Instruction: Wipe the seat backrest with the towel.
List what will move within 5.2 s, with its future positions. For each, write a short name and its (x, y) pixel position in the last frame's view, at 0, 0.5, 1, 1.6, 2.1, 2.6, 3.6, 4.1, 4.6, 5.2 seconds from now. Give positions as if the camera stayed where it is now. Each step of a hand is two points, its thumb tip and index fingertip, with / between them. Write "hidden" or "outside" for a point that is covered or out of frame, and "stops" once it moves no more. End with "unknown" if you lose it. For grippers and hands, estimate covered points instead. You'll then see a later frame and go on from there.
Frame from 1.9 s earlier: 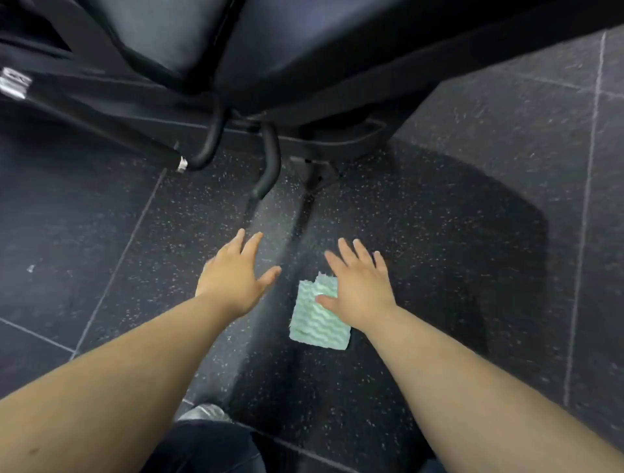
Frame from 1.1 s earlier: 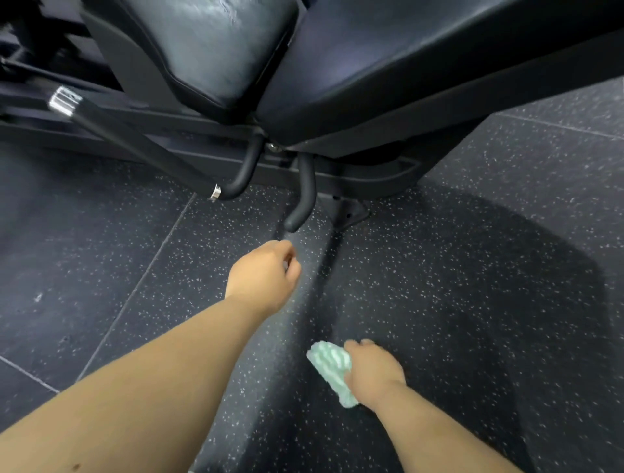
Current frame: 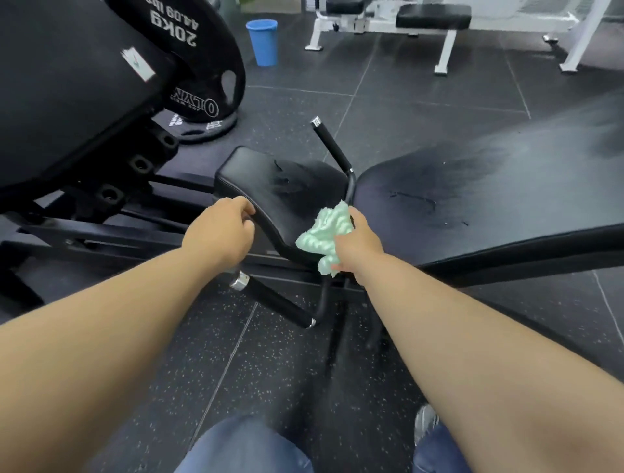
green and white striped towel: (327, 237) (294, 298) (294, 298) (295, 337) (192, 251) (259, 178) (311, 161) (294, 164) (292, 164) (308, 160)
left hand: (242, 212)/(249, 203) (226, 198)/(234, 186) (238, 309)/(243, 316) (290, 344)/(286, 337) (189, 248)/(190, 239) (230, 160)/(244, 156) (255, 169)/(252, 155) (244, 161)/(241, 150) stops
right hand: (338, 233)/(334, 214) (298, 260)/(302, 230) (323, 318)/(333, 334) (305, 356)/(307, 339) (190, 306)/(178, 309) (282, 164)/(276, 153) (304, 174)/(302, 159) (298, 176)/(285, 165) (304, 175)/(291, 157) (320, 170)/(311, 154)

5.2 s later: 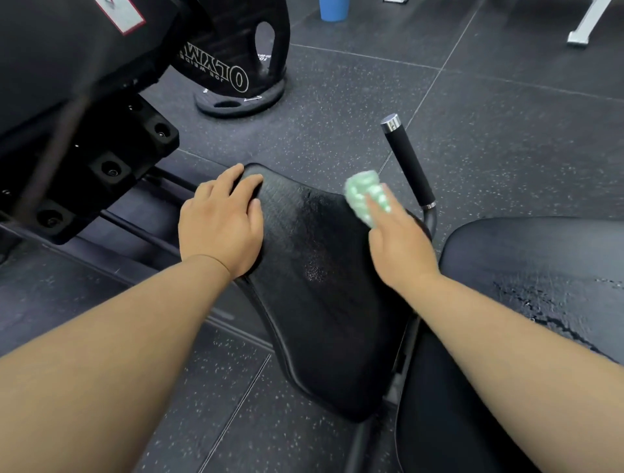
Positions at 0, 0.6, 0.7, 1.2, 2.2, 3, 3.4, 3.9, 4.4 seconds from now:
green and white striped towel: (367, 197) (348, 210) (297, 260) (343, 211) (233, 160) (242, 173) (218, 164) (247, 247) (322, 295)
left hand: (252, 197)/(253, 173) (242, 184)/(247, 163) (242, 185)/(246, 163) (230, 186)/(246, 163) (208, 191)/(231, 173) (182, 178)/(194, 180) (187, 197)/(199, 197) (198, 195)/(221, 176) (269, 202)/(288, 186)
right hand: (387, 221)/(375, 186) (346, 261)/(329, 221) (323, 292)/(286, 263) (366, 233)/(343, 200) (258, 186)/(231, 161) (243, 189)/(212, 158) (240, 205)/(218, 187) (263, 283)/(239, 242) (338, 336)/(327, 291)

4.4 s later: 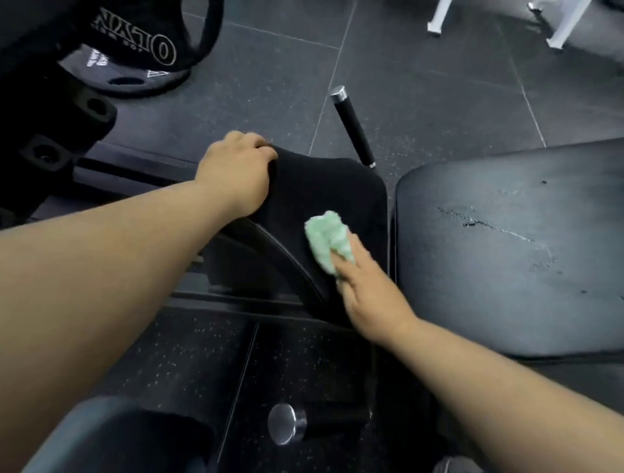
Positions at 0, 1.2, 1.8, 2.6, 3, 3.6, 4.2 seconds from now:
green and white striped towel: (329, 241) (337, 160) (347, 185) (380, 212) (345, 154) (373, 176) (361, 168)
left hand: (270, 167)/(280, 153) (289, 172)/(298, 162) (304, 166)/(314, 136) (394, 246)/(385, 222) (338, 152)/(334, 145) (379, 170)/(373, 180) (383, 164)/(367, 168)
right hand: (350, 269)/(331, 238) (355, 191)/(349, 153) (357, 199)/(336, 173) (443, 169)/(427, 156) (389, 187)/(384, 187) (392, 199)/(399, 205) (398, 191)/(403, 198)

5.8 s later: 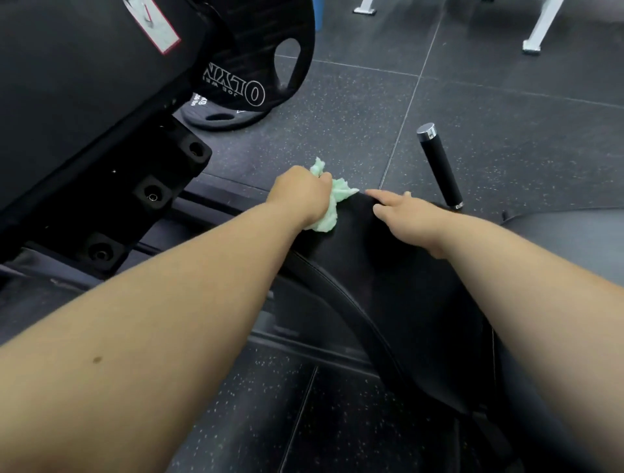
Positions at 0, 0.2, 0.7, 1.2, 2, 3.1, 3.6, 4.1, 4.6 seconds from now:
green and white striped towel: (331, 198) (326, 212) (311, 229) (385, 328) (380, 305) (428, 371) (431, 374) (437, 332) (441, 239)
left hand: (323, 185)/(312, 189) (313, 203)/(301, 212) (290, 218)/(275, 209) (364, 326)/(362, 333) (361, 302)/(327, 296) (384, 275)/(400, 254) (391, 288)/(411, 266) (382, 260)/(394, 247) (381, 252)/(379, 225)
right hand: (377, 209)/(362, 192) (371, 225)/(366, 199) (393, 260)/(383, 221) (424, 286)/(396, 249) (421, 295)/(396, 261) (447, 382)/(444, 366) (475, 409)/(471, 376) (446, 374)/(448, 335) (435, 249)/(430, 234)

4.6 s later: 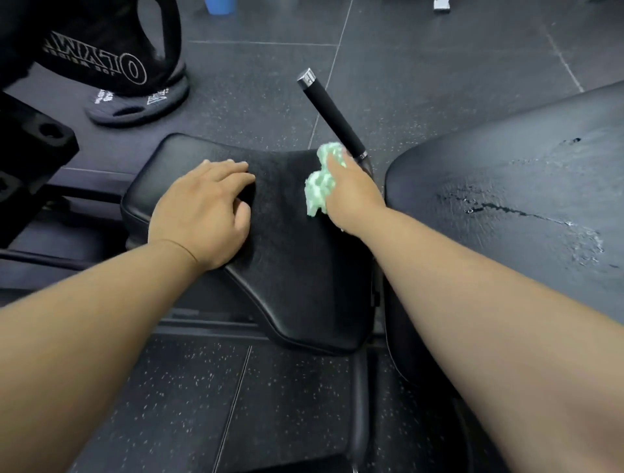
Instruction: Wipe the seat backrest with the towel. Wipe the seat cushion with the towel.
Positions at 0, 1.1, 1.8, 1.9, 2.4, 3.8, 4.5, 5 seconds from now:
green and white striped towel: (323, 181) (367, 274) (343, 186) (329, 165) (331, 158) (381, 215) hidden hidden
left hand: (240, 199)/(248, 175) (244, 198)/(244, 178) (272, 185)/(271, 149) (272, 184)/(269, 152) (271, 184)/(266, 155) (311, 213)/(323, 208) unknown
right hand: (315, 192)/(314, 179) (393, 272)/(387, 284) (353, 187)/(353, 173) (339, 160)/(331, 150) (325, 144)/(329, 152) (426, 228)/(396, 183) unknown

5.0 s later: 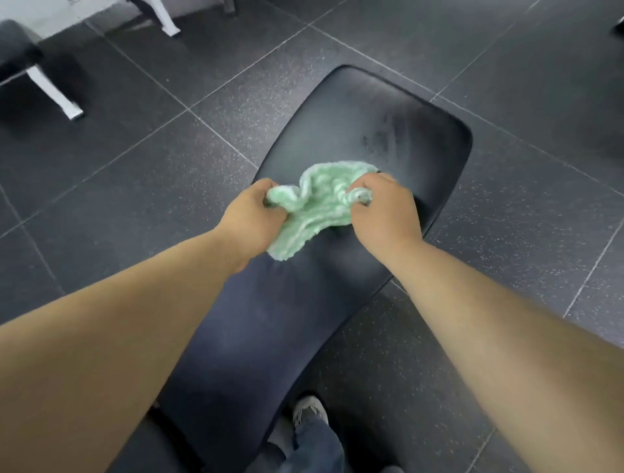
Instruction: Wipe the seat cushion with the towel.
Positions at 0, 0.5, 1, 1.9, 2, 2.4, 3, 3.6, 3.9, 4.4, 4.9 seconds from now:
green and white striped towel: (318, 203) (380, 123) (354, 104) (374, 66) (383, 72) (396, 85) (389, 159) (337, 108) (309, 80) (304, 100) (312, 101)
left hand: (281, 204)/(288, 196) (322, 106)/(325, 79) (357, 96)/(347, 72) (365, 62)/(352, 77) (376, 66)/(362, 80) (452, 100)/(433, 116) (395, 167)/(384, 134) (342, 109)/(321, 93) (306, 92)/(303, 108) (287, 113)/(284, 141) (308, 113)/(301, 93)
right hand: (365, 200)/(351, 195) (410, 136)/(407, 126) (429, 83)/(416, 90) (430, 75)/(413, 102) (434, 77)/(413, 102) (469, 75)/(441, 102) (456, 93)/(440, 105) (355, 45)/(355, 79) (355, 53)/(360, 76) (357, 51)/(357, 71) (357, 56)/(362, 73)

